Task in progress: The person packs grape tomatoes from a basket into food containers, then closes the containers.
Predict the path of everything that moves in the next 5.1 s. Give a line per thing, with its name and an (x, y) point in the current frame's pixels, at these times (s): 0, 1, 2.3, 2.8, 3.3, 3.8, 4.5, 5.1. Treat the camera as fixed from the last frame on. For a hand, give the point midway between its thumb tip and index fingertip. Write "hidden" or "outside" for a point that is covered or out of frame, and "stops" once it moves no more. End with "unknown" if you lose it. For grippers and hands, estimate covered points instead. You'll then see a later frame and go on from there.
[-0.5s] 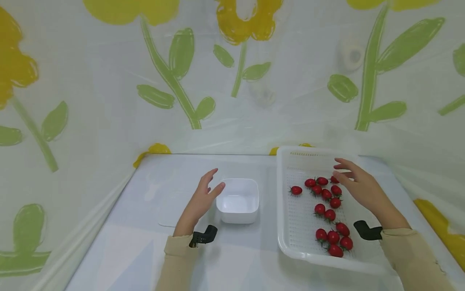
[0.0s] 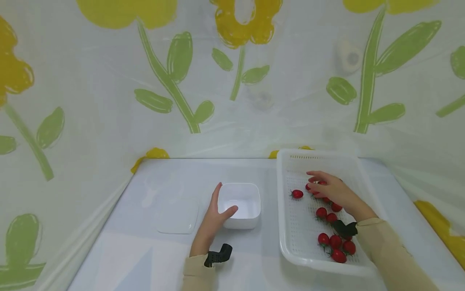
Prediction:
red grape tomato: (297, 194) (296, 193) (298, 185) (298, 179) (291, 183) (281, 186) (249, 198) (239, 201)
right hand: (307, 179) (291, 196) (294, 183) (294, 179) (289, 182) (280, 186) (245, 199) (235, 203)

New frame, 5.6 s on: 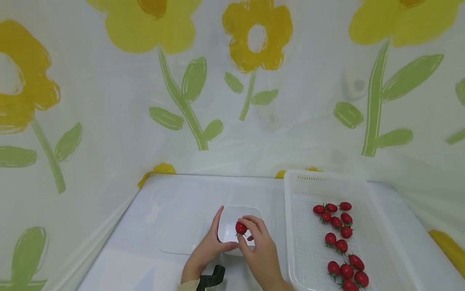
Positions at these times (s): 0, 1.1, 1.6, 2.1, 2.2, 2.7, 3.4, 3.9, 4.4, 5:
red grape tomato: (241, 227) (245, 230) (241, 233) (232, 238) stops
right hand: (237, 231) (242, 235) (238, 234) (237, 231) (238, 232) (237, 230) (236, 232) (239, 230) (242, 231) (298, 220)

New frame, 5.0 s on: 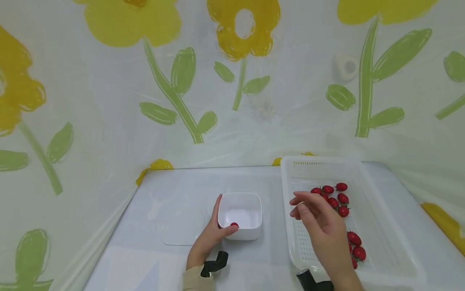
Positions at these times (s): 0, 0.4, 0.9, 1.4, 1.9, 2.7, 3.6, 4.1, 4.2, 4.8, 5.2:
red grape tomato: (315, 191) (315, 191) (315, 191) (315, 191) (315, 193) (315, 191) (309, 183) (289, 195) (284, 198) (266, 209) (254, 215)
right hand: (297, 201) (321, 187) (319, 185) (317, 184) (310, 192) (310, 197) (303, 185) (284, 195) (279, 198) (261, 210) (248, 216)

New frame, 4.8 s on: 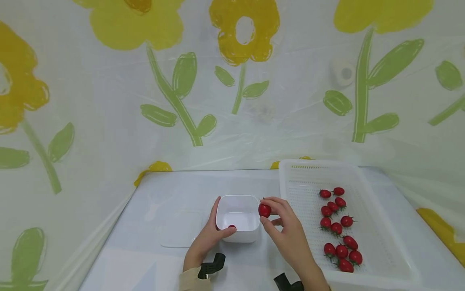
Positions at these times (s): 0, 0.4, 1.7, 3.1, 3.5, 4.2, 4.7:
red grape tomato: (264, 210) (252, 216) hidden (250, 215) stops
right hand: (259, 211) (246, 218) (243, 220) (269, 210) (295, 205) (315, 203) (323, 216)

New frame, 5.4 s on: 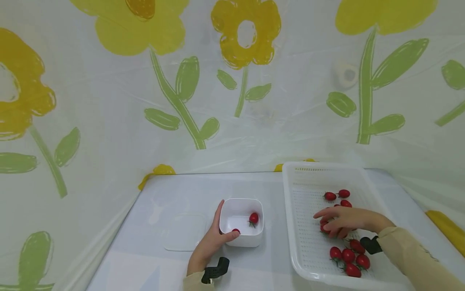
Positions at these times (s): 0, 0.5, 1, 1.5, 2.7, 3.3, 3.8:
red grape tomato: (325, 226) (320, 224) (323, 216) (321, 207) (304, 203) (287, 203) (279, 205)
right hand: (320, 224) (317, 228) (318, 222) (315, 212) (299, 204) (285, 202) (274, 206)

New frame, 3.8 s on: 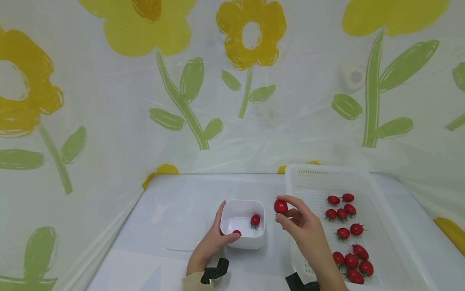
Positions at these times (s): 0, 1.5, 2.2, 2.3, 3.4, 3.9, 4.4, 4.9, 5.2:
red grape tomato: (280, 207) (249, 223) (232, 222) stops
right hand: (276, 208) (244, 224) (242, 225) (242, 224) (272, 219) (298, 215) (319, 206) (329, 203) (330, 206)

